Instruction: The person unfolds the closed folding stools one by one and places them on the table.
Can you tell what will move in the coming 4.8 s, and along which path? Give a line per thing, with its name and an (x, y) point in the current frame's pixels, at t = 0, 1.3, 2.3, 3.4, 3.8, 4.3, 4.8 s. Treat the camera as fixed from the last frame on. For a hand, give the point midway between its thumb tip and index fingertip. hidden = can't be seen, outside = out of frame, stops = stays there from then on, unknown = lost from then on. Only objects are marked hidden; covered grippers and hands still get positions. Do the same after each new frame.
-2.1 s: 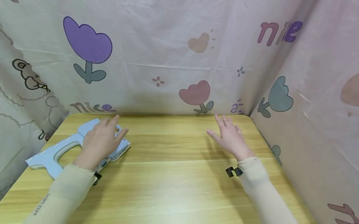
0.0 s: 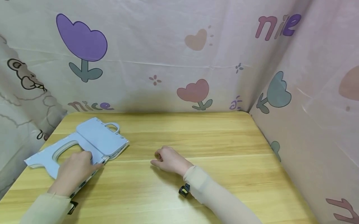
light blue and white folding stool: (80, 146) (81, 146) (100, 147) (138, 145) (149, 144) (159, 143) (164, 144)
left hand: (90, 168) (88, 168) (109, 169) (143, 169) (152, 169) (162, 169) (167, 169)
right hand: (149, 162) (143, 160) (144, 161) (169, 164) (179, 166) (185, 167) (190, 169)

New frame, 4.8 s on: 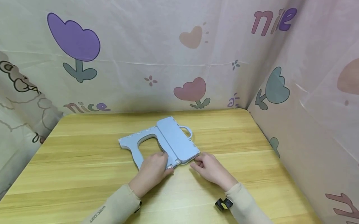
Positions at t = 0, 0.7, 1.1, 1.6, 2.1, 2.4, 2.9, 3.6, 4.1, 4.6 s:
light blue and white folding stool: (161, 144) (162, 144) (164, 143) (169, 138) (176, 134) (177, 135) (176, 135) (172, 136) (170, 136) (168, 136)
left hand: (166, 169) (167, 166) (167, 163) (170, 161) (172, 162) (171, 163) (170, 164) (167, 166) (165, 167) (163, 170)
right hand: (189, 168) (188, 167) (186, 168) (179, 161) (178, 157) (177, 158) (177, 157) (171, 159) (169, 160) (166, 166)

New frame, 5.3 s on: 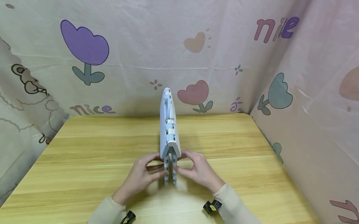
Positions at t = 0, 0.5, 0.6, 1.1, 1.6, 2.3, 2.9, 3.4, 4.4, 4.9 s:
left hand: (164, 168) (159, 166) (158, 166) (153, 166) (150, 169) (149, 168) (135, 157) (140, 113) (155, 111) (155, 111)
right hand: (170, 163) (175, 162) (176, 163) (182, 163) (186, 162) (185, 163) (196, 145) (184, 112) (171, 108) (169, 107)

